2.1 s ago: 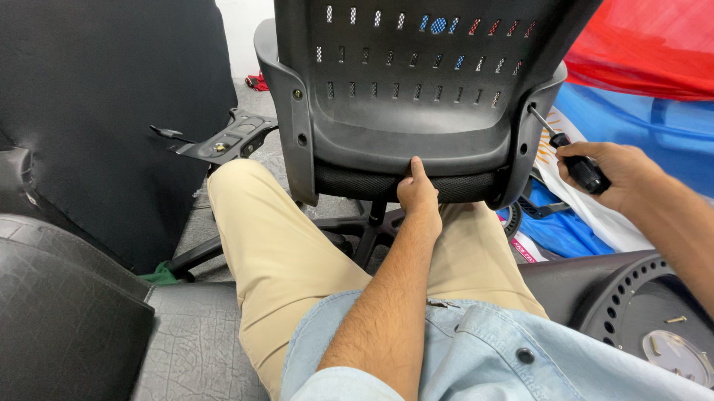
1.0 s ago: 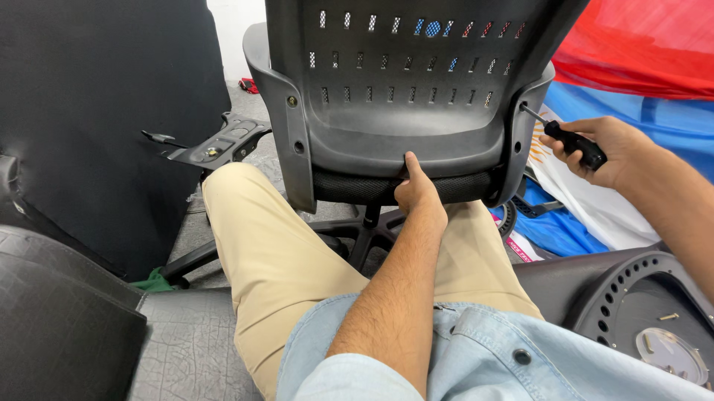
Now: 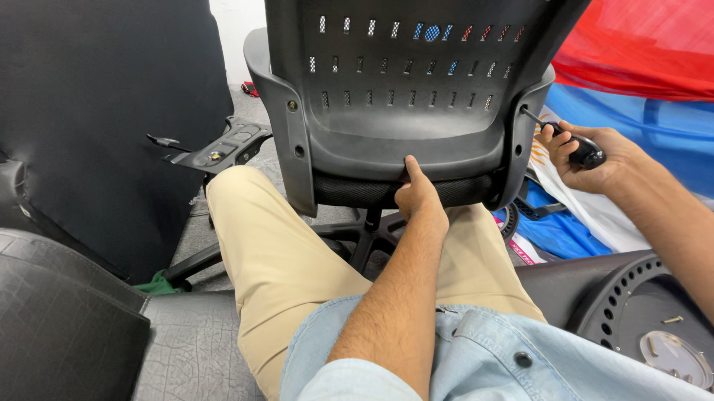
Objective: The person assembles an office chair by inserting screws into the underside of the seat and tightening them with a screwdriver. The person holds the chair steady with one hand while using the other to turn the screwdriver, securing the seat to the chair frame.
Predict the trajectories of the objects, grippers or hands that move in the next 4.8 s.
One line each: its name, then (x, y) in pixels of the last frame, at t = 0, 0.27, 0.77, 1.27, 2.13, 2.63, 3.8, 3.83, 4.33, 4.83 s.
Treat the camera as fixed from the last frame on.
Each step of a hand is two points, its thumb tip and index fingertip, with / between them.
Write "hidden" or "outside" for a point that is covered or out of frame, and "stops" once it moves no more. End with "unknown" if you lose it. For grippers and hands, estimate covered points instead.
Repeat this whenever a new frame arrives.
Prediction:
black-handled screwdriver: (567, 139) (563, 143) (552, 229) (626, 268) hidden hidden (419, 173) (419, 173) (425, 171) (414, 165)
black office chair with perforated back: (402, 111) (409, 111) (414, 117) (416, 124) (419, 127) (415, 126) (420, 135) stops
left hand: (409, 159)/(431, 181) (431, 170)/(434, 180) (309, 124)/(277, 119) (343, 142)/(332, 148) (406, 164)/(377, 160) (388, 159)/(365, 158) (393, 182)/(386, 176) (394, 182)/(386, 176) (399, 188)/(380, 175) (400, 189)/(380, 172)
right hand: (564, 123)/(554, 130) (560, 129)/(550, 138) (535, 212)/(539, 224) (589, 256)/(604, 274) unknown

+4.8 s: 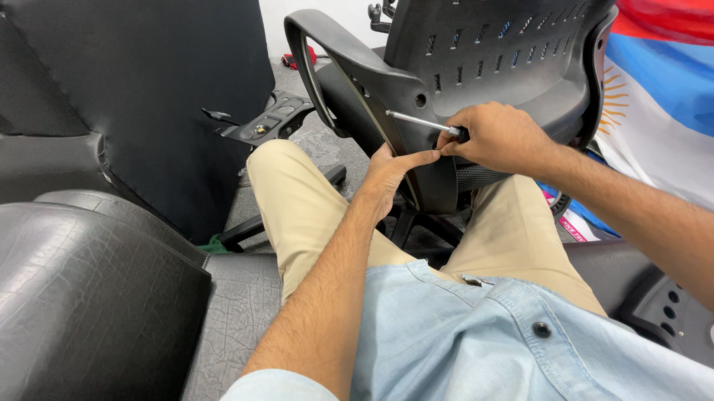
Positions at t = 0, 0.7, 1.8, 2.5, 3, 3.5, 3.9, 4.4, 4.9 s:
black-handled screwdriver: (452, 131) (472, 131) (480, 143) (470, 142) (469, 138) (491, 154) (506, 204) (510, 200) (519, 191)
small metal screw: (438, 151) (438, 146) (438, 146) (439, 149) (438, 152) (446, 151) (446, 151) (456, 150) (457, 150)
left hand: (437, 157)/(416, 141) (435, 152)/(415, 141) (435, 154)/(417, 143) (436, 157)/(418, 144) (437, 160)/(416, 146) (436, 155)/(420, 146) (440, 157)/(424, 146) (451, 158)/(430, 146) (452, 157)/(434, 150)
right hand: (447, 152)/(447, 147) (445, 149)/(452, 144) (446, 149)/(453, 154) (446, 154)/(443, 145) (445, 152)/(444, 147) (474, 170)/(469, 150) (495, 219)/(493, 197) (497, 212)/(498, 191) (511, 200)/(516, 193)

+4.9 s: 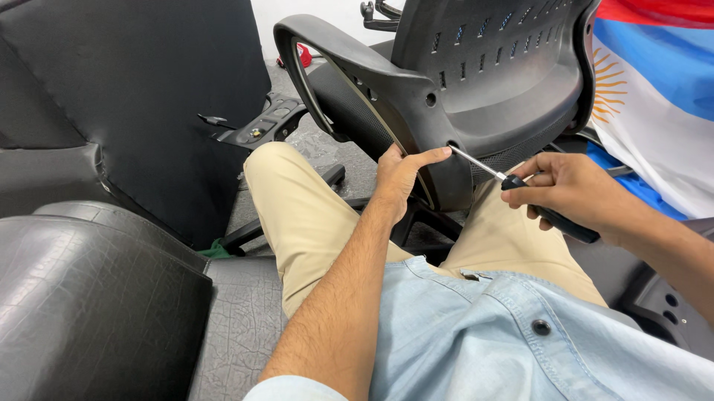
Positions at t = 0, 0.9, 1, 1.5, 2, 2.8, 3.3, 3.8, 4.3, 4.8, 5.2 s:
left hand: (446, 153)/(429, 146) (447, 152)/(429, 141) (448, 152)/(429, 141) (448, 154)/(425, 141) (448, 154)/(423, 141) (446, 155)/(421, 141) (448, 154)/(423, 141) (448, 154)/(421, 141) (448, 155)/(420, 142) (450, 154)/(426, 142) (448, 137)/(432, 136)
right hand: (506, 195)/(512, 187) (512, 178)/(516, 198) (511, 185)/(521, 194) (509, 188)/(521, 199) (510, 189)/(526, 191) (509, 182)/(523, 196) (510, 184)/(527, 191) (508, 188)/(528, 186) (509, 191)/(530, 180) (513, 194)/(530, 185) (527, 199)/(526, 175)

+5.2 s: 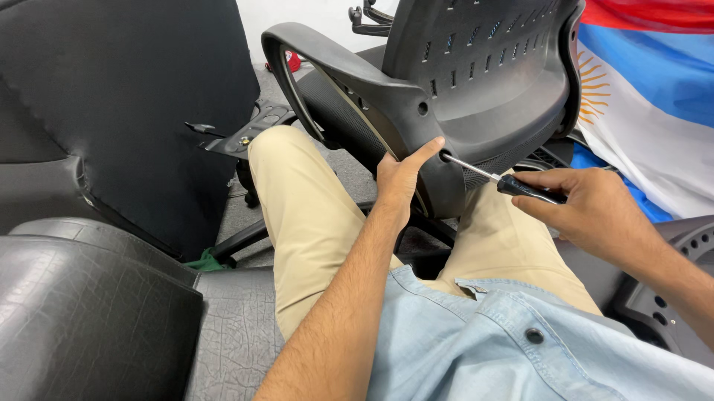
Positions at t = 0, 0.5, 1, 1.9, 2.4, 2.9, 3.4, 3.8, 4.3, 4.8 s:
right hand: (518, 205)/(517, 181) (517, 201)/(521, 180) (515, 198)/(524, 178) (510, 196)/(509, 192) (507, 191)/(505, 200) (498, 203)/(513, 206) (500, 195)/(507, 205) (506, 198)/(515, 202) (501, 199)/(518, 197) (507, 202)/(515, 188)

